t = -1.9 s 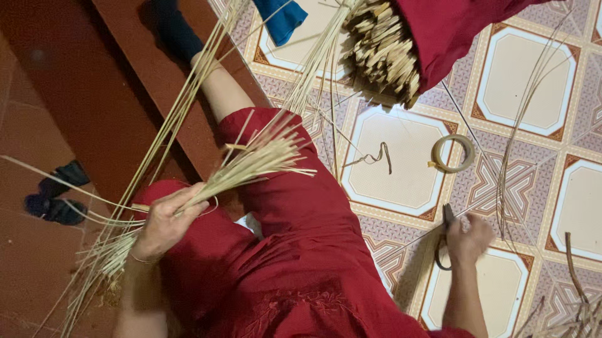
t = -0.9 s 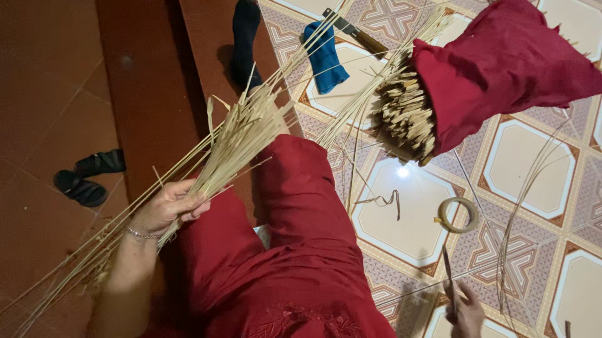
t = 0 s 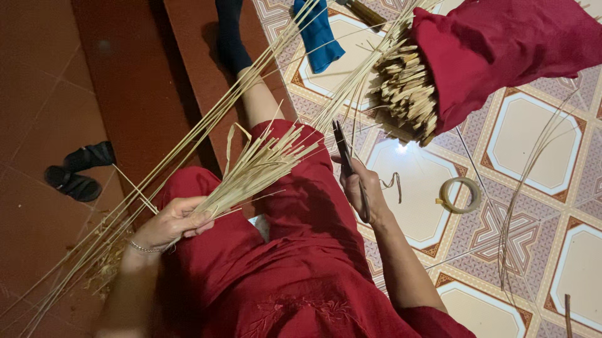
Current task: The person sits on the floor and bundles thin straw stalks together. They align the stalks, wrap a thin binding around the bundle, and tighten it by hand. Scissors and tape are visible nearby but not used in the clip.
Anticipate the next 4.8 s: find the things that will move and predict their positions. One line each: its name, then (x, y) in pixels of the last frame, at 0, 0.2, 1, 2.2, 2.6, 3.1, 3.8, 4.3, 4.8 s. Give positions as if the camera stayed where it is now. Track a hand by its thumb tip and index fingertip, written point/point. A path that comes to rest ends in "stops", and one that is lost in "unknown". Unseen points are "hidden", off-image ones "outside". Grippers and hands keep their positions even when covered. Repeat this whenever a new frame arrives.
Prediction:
black-handled scissors: (349, 169) (350, 171) (429, 239) (434, 232) stops
thick frayed straw bundle: (202, 211) (203, 209) (228, 186) (240, 169) (244, 177) (246, 175) (230, 188) (239, 186) (239, 182)
short brown binding strip: (394, 181) (394, 181) (394, 181) (348, 180) (254, 149) (248, 158) (258, 171) (270, 167) (267, 170)
left hand: (210, 214)/(221, 216) (210, 213)/(222, 213) (241, 187)/(239, 169) (251, 161)/(251, 150) (251, 162)/(257, 170) (258, 158)/(250, 151) (270, 163)/(260, 165) (275, 168)/(268, 169) (271, 167)/(271, 161)
right hand: (352, 174)/(335, 159) (352, 172)/(339, 166) (423, 239)/(443, 230) (356, 182)/(356, 177) (273, 159)/(270, 160) (270, 169)/(264, 170) (280, 188)/(275, 182) (279, 155)/(280, 155) (271, 147)/(275, 142)

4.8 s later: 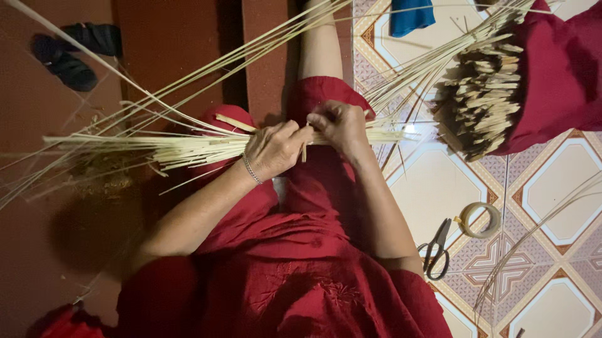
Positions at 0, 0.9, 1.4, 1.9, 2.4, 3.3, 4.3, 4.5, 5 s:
thick frayed straw bundle: (263, 143) (265, 122) (270, 126) (269, 123) (273, 128) (263, 137) (245, 156) (251, 152) (250, 157)
short brown binding strip: (305, 146) (287, 117) (292, 120) (292, 116) (282, 122) (252, 124) (231, 140) (228, 143) (230, 150)
left hand: (304, 137)/(307, 131) (282, 99)/(284, 112) (290, 103)/(286, 104) (288, 131)/(293, 107) (289, 125)/(286, 123) (256, 116)/(259, 121) (237, 135)/(239, 127) (234, 137)/(230, 133) (234, 145)/(235, 130)
right hand: (310, 115)/(317, 111) (292, 131)/(290, 121) (293, 132)/(288, 140) (297, 134)/(292, 135) (292, 135)/(298, 115) (267, 132)/(270, 124) (247, 144)/(252, 133) (247, 146)/(252, 134) (251, 146)/(257, 132)

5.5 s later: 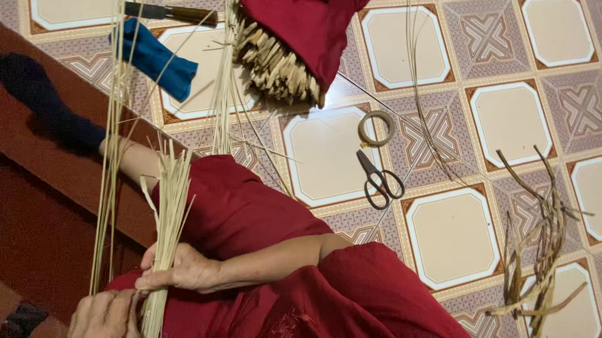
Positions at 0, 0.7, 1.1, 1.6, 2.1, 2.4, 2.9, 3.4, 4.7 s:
thick frayed straw bundle: (162, 268) (154, 275) (161, 280) (116, 309) (128, 284) (78, 267) (49, 163) (66, 201) (161, 199)
slender tied straw bundle: (227, 56) (227, 56) (227, 56) (227, 56) (227, 56) (216, 54) (216, 25) (211, 18) (219, 27)
short brown binding strip: (153, 292) (153, 304) (160, 289) (119, 291) (142, 266) (88, 250) (66, 141) (81, 181) (208, 169)
left hand: (135, 302)/(131, 292) (132, 288)/(133, 294) (167, 301)/(151, 285) (134, 298)/(107, 288) (143, 272)/(129, 264) (91, 253)/(71, 244) (68, 152)/(43, 141) (82, 186)/(62, 178) (211, 189)/(197, 166)
right hand: (143, 282)/(147, 272) (143, 281)/(125, 281) (149, 271)/(130, 274) (207, 211)/(203, 206) (256, 110)/(262, 101) (217, 76)/(242, 55) (229, 77)/(245, 69) (227, 66)/(230, 60) (280, 74)/(287, 90)

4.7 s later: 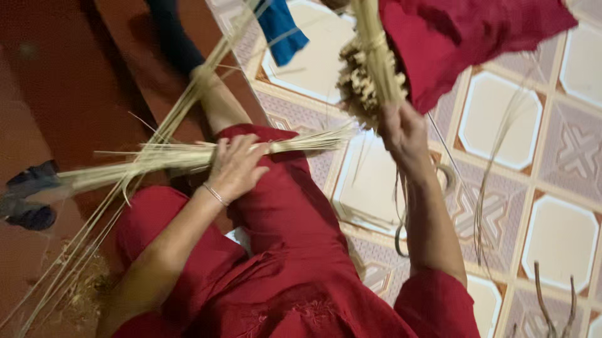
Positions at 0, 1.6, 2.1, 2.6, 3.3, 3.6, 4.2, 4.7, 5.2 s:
thick frayed straw bundle: (221, 153) (222, 115) stops
slender tied straw bundle: (376, 47) (257, 146) (262, 85) (167, 89) (169, 127) (194, 97) (239, 131) (240, 137) (248, 148)
short brown binding strip: (269, 147) hidden (278, 115) stops
left hand: (265, 167)/(265, 142) (236, 156)/(234, 117) (209, 144)/(214, 121) (214, 138)/(215, 138) (224, 161)/(216, 152) (208, 145)/(206, 145) (211, 185)/(168, 144) (233, 149)/(222, 125) (251, 154)/(241, 137)
right hand: (386, 104)/(383, 120) (286, 136)/(272, 131) (298, 53)/(293, 30) (158, 41)/(144, 17) (122, 166)/(109, 139) (152, 104)/(140, 100) (254, 110)/(247, 114) (259, 124)/(249, 117) (259, 141)/(254, 140)

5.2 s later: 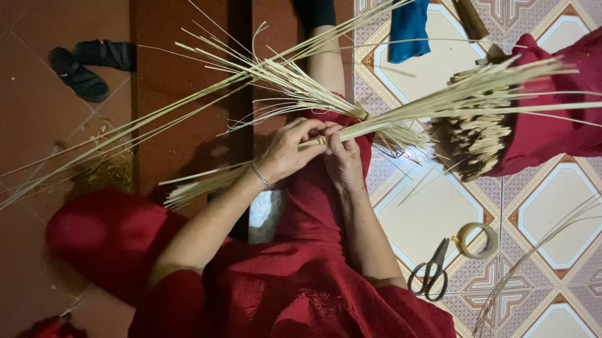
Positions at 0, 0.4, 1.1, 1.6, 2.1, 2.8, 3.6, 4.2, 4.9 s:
slender tied straw bundle: (325, 140) (325, 144) (324, 146) (322, 155) (325, 151) (321, 144) (308, 133) (362, 156) (373, 157)
left hand: (325, 148)/(325, 127) (316, 142)/(320, 132) (316, 140)/(316, 138) (313, 132)/(310, 130) (307, 152)/(311, 133) (299, 150)/(293, 151) (278, 136)/(278, 133) (347, 169)/(354, 132) (366, 164)/(372, 155)
right hand: (334, 137)/(329, 133) (337, 138)/(328, 135) (337, 136)/(326, 136) (336, 143)/(328, 142) (324, 141)/(320, 141) (312, 145)/(314, 141) (291, 147)/(290, 139) (374, 152)/(374, 138) (382, 163)/(380, 153)

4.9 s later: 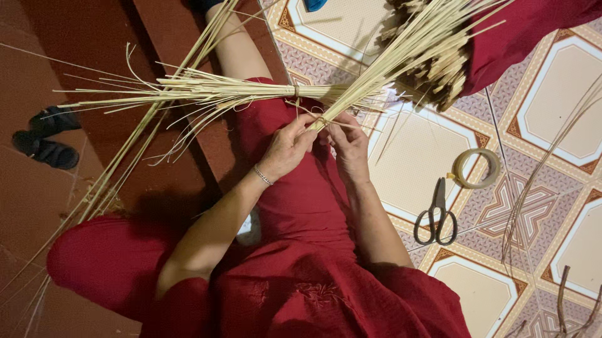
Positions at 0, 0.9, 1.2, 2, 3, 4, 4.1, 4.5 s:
slender tied straw bundle: (322, 122) (293, 130) (282, 121) (235, 93) (126, 80) (172, 96) (174, 98) (130, 87)
few long thin straw strips: (536, 169) (536, 169) (535, 190) (537, 158) (482, 69) (216, 74) (206, 79) (138, 116)
left hand: (315, 133)/(320, 120) (291, 142)/(297, 138) (284, 136)/(288, 129) (249, 110)/(252, 103) (149, 85)/(149, 77) (167, 48)/(175, 67) (167, 46)/(174, 65) unknown
right hand: (333, 125)/(330, 113) (415, 140)/(409, 136) (514, 207)/(533, 214) (521, 157)/(525, 146) (394, 113)/(405, 103) (228, 81)/(223, 61) (219, 85)/(213, 66) (175, 133)/(169, 121)

